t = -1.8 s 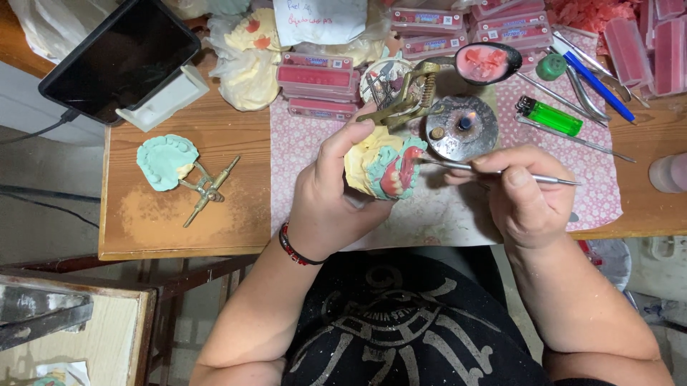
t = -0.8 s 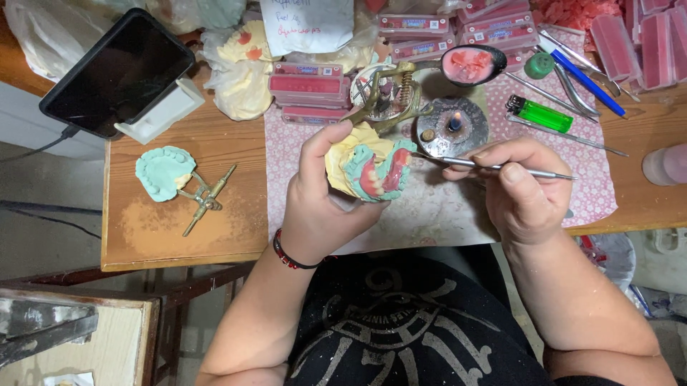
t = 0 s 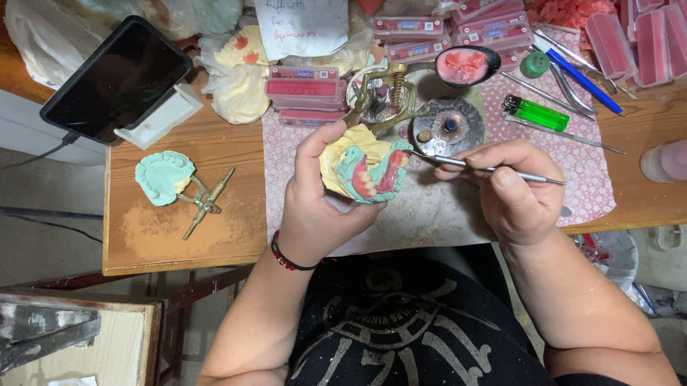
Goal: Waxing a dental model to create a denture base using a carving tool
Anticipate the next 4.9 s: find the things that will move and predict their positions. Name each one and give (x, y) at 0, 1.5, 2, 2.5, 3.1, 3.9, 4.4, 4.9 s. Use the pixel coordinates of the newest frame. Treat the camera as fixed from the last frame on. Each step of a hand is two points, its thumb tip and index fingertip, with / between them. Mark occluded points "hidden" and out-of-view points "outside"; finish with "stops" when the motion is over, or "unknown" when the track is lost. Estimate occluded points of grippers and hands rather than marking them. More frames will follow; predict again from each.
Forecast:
metal wax carving tool: (485, 168) (532, 129) (530, 129) (528, 134) (477, 179) (466, 200) (466, 202) (570, 79)
left hand: (378, 201)/(337, 128) (387, 191)/(336, 122) (389, 188)/(343, 125) (385, 186)/(348, 127) (387, 193)/(352, 135) (386, 189)/(358, 134) (388, 188)/(357, 134) (378, 191)/(343, 121)
right hand: (496, 178)/(477, 163) (549, 117)/(516, 119) (549, 117)/(516, 119) (544, 123)/(514, 125) (478, 183)/(453, 176) (456, 203)/(435, 197) (460, 207)/(436, 204) (589, 66)/(557, 68)

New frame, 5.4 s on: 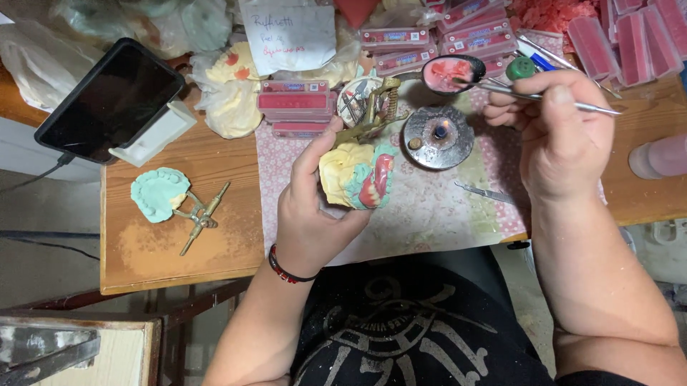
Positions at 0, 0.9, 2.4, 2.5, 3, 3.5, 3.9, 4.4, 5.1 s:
dental model with pink wax denture on brass articulator: (356, 169) (357, 171) (358, 169) (358, 169) (363, 173) (368, 177) (367, 179) (362, 178) (361, 177)
metal wax carving tool: (537, 96) (527, 97) (512, 127) (511, 127) (502, 139) (469, 172) (471, 186) (472, 185) (481, 183)
left hand: (374, 198)/(329, 134) (372, 201)/(331, 135) (371, 196)/(331, 133) (372, 194)/(332, 134) (376, 196)/(340, 136) (380, 199)/(349, 144) (382, 197)/(348, 144) (378, 200)/(339, 143) (377, 201)/(334, 143)
right hand: (548, 85)/(521, 85) (541, 85)/(514, 87) (532, 113)/(502, 118) (532, 113)/(502, 118) (519, 123)/(491, 131) (465, 171)/(446, 172) (469, 181)/(447, 181) (480, 182)/(453, 181) (494, 182)/(465, 179)

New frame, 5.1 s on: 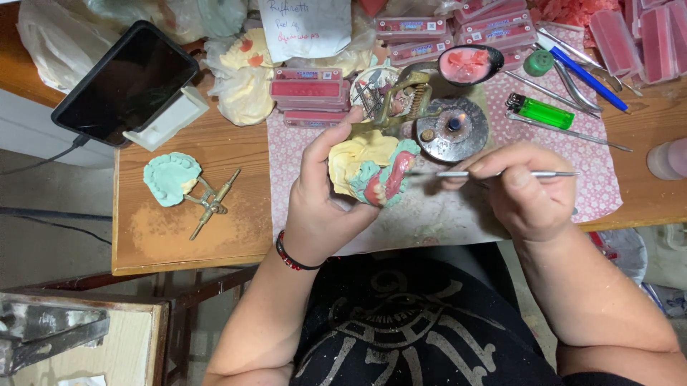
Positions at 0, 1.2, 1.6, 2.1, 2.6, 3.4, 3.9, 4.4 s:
dental model with pink wax denture on brass articulator: (371, 164) (360, 151) (358, 149) (357, 149) (359, 155) (372, 155) stops
metal wax carving tool: (494, 174) (531, 127) (531, 128) (530, 127) (528, 126) (462, 201) (459, 210) (458, 211)
left hand: (387, 189)/(346, 128) (377, 206)/(329, 122) (372, 197)/(328, 127) (380, 189)/(311, 102) (383, 188)/(341, 121) (382, 182)/(359, 129) stops
right hand: (508, 173)/(478, 170) (546, 114)/(518, 118) (547, 114)/(521, 118) (548, 113)/(521, 117) (545, 114)/(520, 118) (453, 204)/(430, 191) (444, 211)/(426, 200) (442, 211)/(424, 201)

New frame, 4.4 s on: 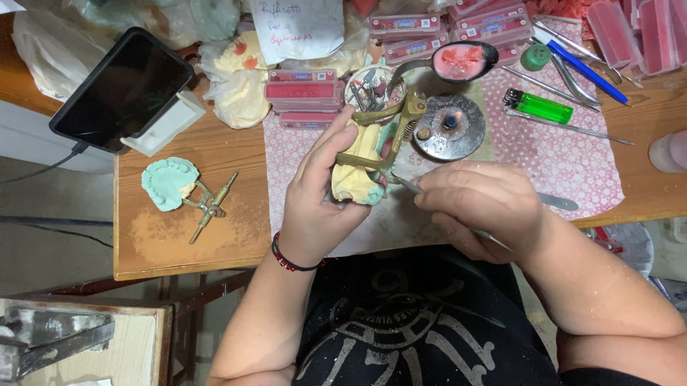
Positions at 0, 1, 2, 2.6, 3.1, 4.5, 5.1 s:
dental model with pink wax denture on brass articulator: (367, 154) (359, 157) (348, 160) (339, 148) (343, 147) (335, 138) (335, 139)
metal wax carving tool: (454, 212) (452, 212) (457, 216) (527, 118) (526, 121) (553, 76) (545, 79)
left hand: (376, 183)/(354, 131) (378, 184)/(345, 139) (374, 189)/(333, 149) (365, 194)/(302, 120) (354, 199)/(306, 122) (347, 185)/(306, 107) (346, 185)/(307, 109)
right hand: (438, 213)/(420, 202) (444, 223)/(422, 203) (459, 232)/(429, 210) (537, 103)/(511, 110) (538, 106)/(513, 112) (563, 64)/(546, 68) (554, 67)/(537, 69)

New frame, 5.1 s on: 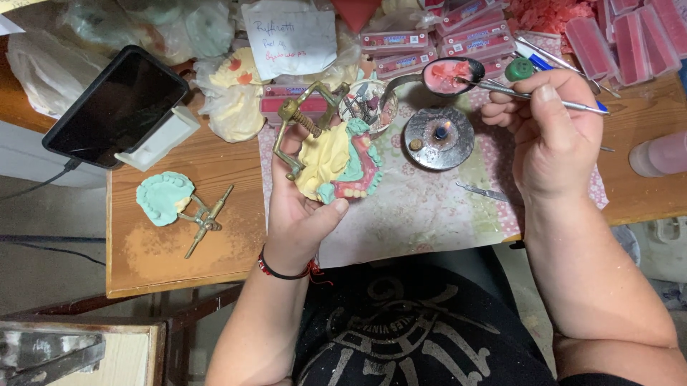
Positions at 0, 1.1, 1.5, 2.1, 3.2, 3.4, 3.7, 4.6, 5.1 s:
dental model with pink wax denture on brass articulator: (333, 157) (338, 159) (337, 172) (349, 177) (342, 176) (332, 173) (322, 167) (292, 169) (244, 198)
metal wax carving tool: (530, 96) (518, 99) (512, 128) (489, 152) (472, 184) (507, 180) (483, 188) (554, 139) (500, 133)
round metal alcohol burner: (439, 138) (439, 138) (439, 138) (439, 138) (439, 138) (439, 138) (443, 134) (442, 111) (442, 111)
left hand: (345, 201)/(305, 128) (353, 205)/(300, 133) (368, 217)/(310, 132) (375, 206)/(329, 156) (375, 215)/(316, 142) (372, 207)/(309, 142) (370, 196)/(301, 143) (345, 198)/(264, 158) (295, 217)/(213, 190)
right hand: (538, 86)/(523, 87) (538, 88)/(512, 89) (524, 122)/(508, 120) (499, 143)/(482, 146) (484, 184)/(471, 180) (511, 166)/(493, 185) (486, 165)/(474, 190) (548, 170)/(549, 117) (499, 187)/(494, 181)

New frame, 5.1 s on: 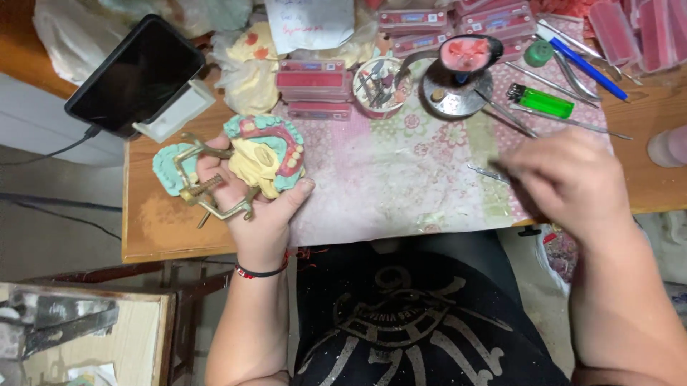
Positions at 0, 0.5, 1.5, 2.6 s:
dental model with pink wax denture on brass articulator: (258, 160) (266, 172) (288, 177) (311, 167)
flat steel scalpel: (502, 178) (563, 146) stops
left hand: (306, 182)/(228, 150) (308, 191)/(237, 163) (326, 197)/(268, 174) (357, 198)/(287, 146)
right hand: (511, 166)/(506, 160) (398, 249)/(375, 208) (645, 232)/outside (607, 162)/(608, 161)

